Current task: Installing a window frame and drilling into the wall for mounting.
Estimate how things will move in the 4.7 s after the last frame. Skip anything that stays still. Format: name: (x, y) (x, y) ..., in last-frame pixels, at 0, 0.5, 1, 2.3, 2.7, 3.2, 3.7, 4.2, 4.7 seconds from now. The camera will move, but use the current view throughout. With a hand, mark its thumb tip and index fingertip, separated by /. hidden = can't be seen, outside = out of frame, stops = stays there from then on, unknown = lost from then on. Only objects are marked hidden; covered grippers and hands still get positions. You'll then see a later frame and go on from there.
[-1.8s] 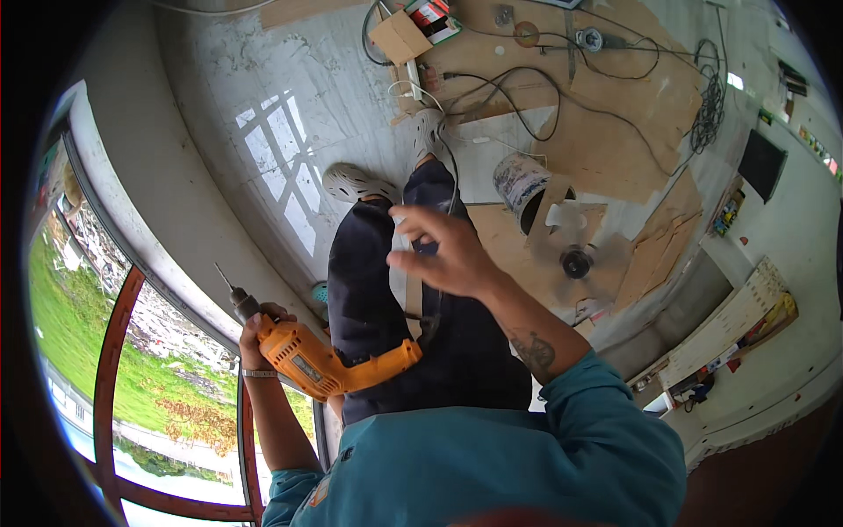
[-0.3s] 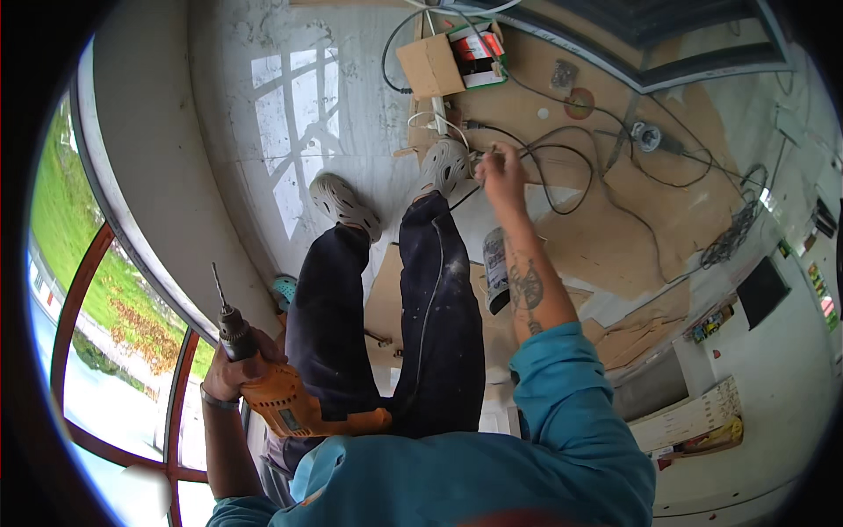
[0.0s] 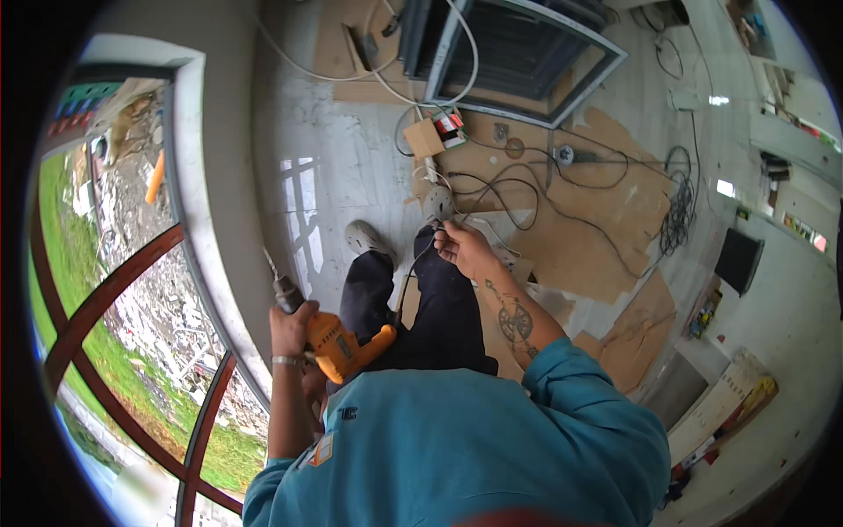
orange electric drill: (329, 343) (308, 362) (313, 323) (313, 356) (335, 371) (325, 404) (324, 394) (328, 381) (311, 374)
long silver drill bit: (270, 262) (244, 308) (251, 272) (236, 343) (248, 365) (237, 407) (238, 390) (243, 383) (221, 360)
metal chuck key: (439, 225) (277, 343) (280, 306) (265, 337) hidden hidden hidden hidden hidden
left hand: (313, 305)/(308, 311) (293, 338)/(294, 342) (295, 298)/(303, 311) (271, 356)/(280, 332) (268, 378)/(294, 349) (256, 419)/(270, 381) (254, 405)/(267, 364) (257, 396)/(276, 360) (235, 377)/(263, 342)
right hand: (449, 224)/(443, 229) (275, 342)/(283, 341) (275, 305)/(283, 305) (250, 339)/(257, 331) (252, 384)/(270, 365) (239, 421)/(252, 404) (244, 406)/(257, 385) (239, 392)/(253, 376) (217, 371)/(237, 357)

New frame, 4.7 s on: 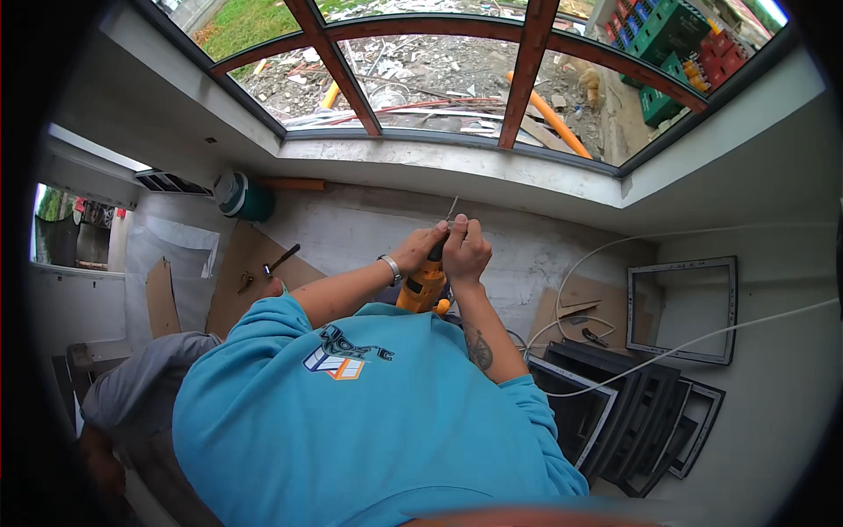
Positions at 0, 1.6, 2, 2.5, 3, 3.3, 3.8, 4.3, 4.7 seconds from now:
orange electric drill: (423, 283) (395, 271) (383, 260) (394, 259) (401, 262) (409, 262) stops
long silver drill bit: (452, 208) (450, 262) (439, 255) (440, 256) (443, 265) stops
left hand: (442, 222)/(450, 247) (441, 261)/(429, 271) (433, 255)/(417, 263) (434, 260)/(418, 258) (444, 273)/(427, 270) (441, 279)/(433, 281) stops
right hand: (460, 217)/(459, 236) (457, 276)/(442, 276) (442, 267)/(431, 269) (441, 269)/(428, 269) (450, 283)/(427, 277) (448, 276)/(427, 274) (444, 277)/(428, 277) (446, 280)/(426, 277) (448, 279)/(435, 276)

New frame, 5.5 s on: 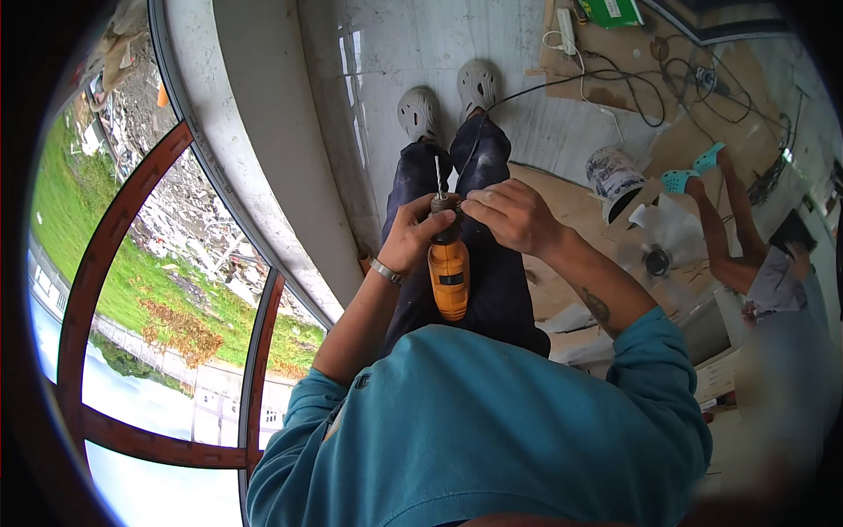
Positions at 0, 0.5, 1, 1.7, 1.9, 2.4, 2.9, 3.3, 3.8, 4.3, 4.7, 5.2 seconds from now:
orange electric drill: (448, 271) (458, 270) (468, 272) (475, 273) (471, 266) (466, 261) (467, 258) (469, 260) (470, 340) (417, 482) (410, 460) (407, 490)
long silver drill bit: (437, 174) (443, 167) (460, 166) (482, 167) (473, 162) (458, 159) (462, 142) (608, 92) hidden hidden hidden hidden
metal chuck key: (465, 203) (478, 205) (483, 210) (501, 202) (492, 201) (466, 201) hidden hidden hidden (351, 402) (302, 374) outside
left hand: (454, 214)/(459, 202) (469, 221)/(450, 204) (480, 221)/(458, 203) (469, 223)/(464, 196) (451, 212)/(454, 194) (441, 192)/(452, 189) (466, 195)/(470, 197) (494, 205)/(475, 204) (457, 303)/(442, 289) (394, 489)/(370, 477) (380, 486)/(348, 469) (395, 523)/(359, 504)
right hand: (482, 212)/(471, 204) (489, 200)/(481, 202) (493, 202)/(487, 208) (511, 178)/(496, 191) (489, 176)/(500, 192) (464, 193)/(473, 188) (459, 142)/(460, 155) (616, 75)/(609, 87) (537, 179)/(517, 171) (370, 420)/(304, 391) (332, 390)/(303, 362) unknown

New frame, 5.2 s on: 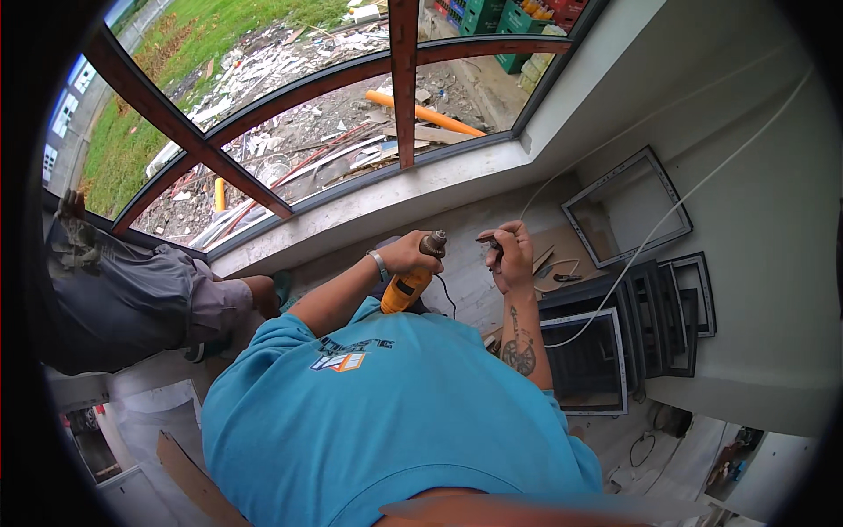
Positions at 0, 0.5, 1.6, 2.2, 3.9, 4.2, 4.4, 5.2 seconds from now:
orange electric drill: (408, 283) (395, 286) (399, 265) (406, 266) (354, 237) (253, 48) (242, 44) (428, 282)
short dark drill bit: (482, 240) (420, 232) (426, 212) (427, 210) (363, 93) (392, 135) (407, 158) (447, 218)
black drill power cord with plug: hidden hidden hidden hidden (424, 306) (450, 235) (446, 283) (394, 365)
left hand: (439, 270)/(439, 259) (417, 279)/(424, 262) (423, 252)/(430, 229) (422, 238)/(428, 238) (339, 129)/(356, 149) (176, 6)/(181, 20) (157, 4)/(169, 8) (446, 249)/(435, 253)
right hand: (500, 231)/(501, 229) (428, 213)/(435, 207) (431, 203)/(437, 195) (433, 199)/(437, 190) (433, 289)/(444, 275) (496, 371)/(496, 375) (540, 402)/(532, 408) (431, 393)/(433, 393)

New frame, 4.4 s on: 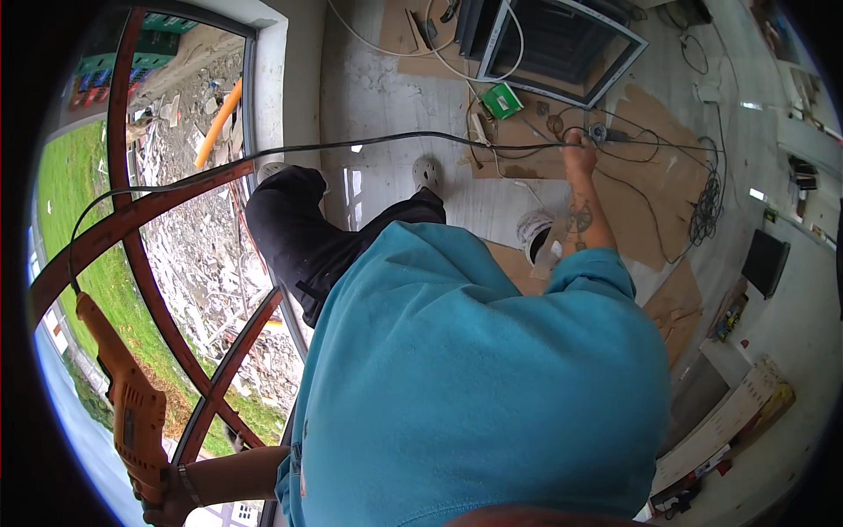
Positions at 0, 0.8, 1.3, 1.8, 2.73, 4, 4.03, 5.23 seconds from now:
orange electric drill: (137, 419) (342, 225) (350, 214) (350, 212) (352, 212) (360, 202) (361, 201) (348, 211)
short dark drill bit: (192, 265) (281, 179) (304, 186) (305, 186) (308, 181) (321, 164) (322, 163) (311, 176)
black drill power cord with plug: (395, 136) (446, 186) (467, 224) (468, 198) (458, 188) (465, 205) (465, 204) (456, 191)
white power strip: (479, 129) (479, 129) (479, 129) (479, 129) (474, 119) (508, 141) (508, 141) (469, 121)
left hand: (144, 507)/(142, 495) (313, 191)/(317, 200) (314, 196)/(323, 207) (317, 194)/(325, 207) (318, 191)/(326, 204) (329, 174)/(335, 188) (330, 173)/(336, 187) (316, 184)/(325, 198)
right hand: (563, 131)/(565, 141) (488, 229)/(491, 223) (458, 142)/(464, 148) (481, 127)/(483, 134) (473, 124)/(470, 128) (511, 137)/(515, 142) (511, 136)/(514, 140) (479, 124)/(480, 129)

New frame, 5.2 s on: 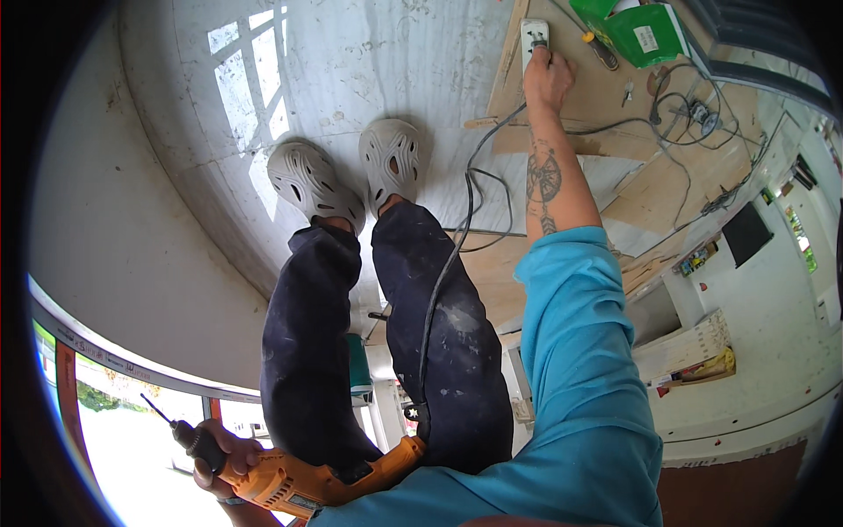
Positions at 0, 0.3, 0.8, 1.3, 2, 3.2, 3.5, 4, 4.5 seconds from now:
orange electric drill: (292, 482) (291, 483) (286, 483) (288, 482) outside outside outside outside outside
right hand: (546, 49)/(539, 54) (542, 36)/(542, 42) (548, 35)/(551, 41) (541, 31)/(542, 48) outside unknown

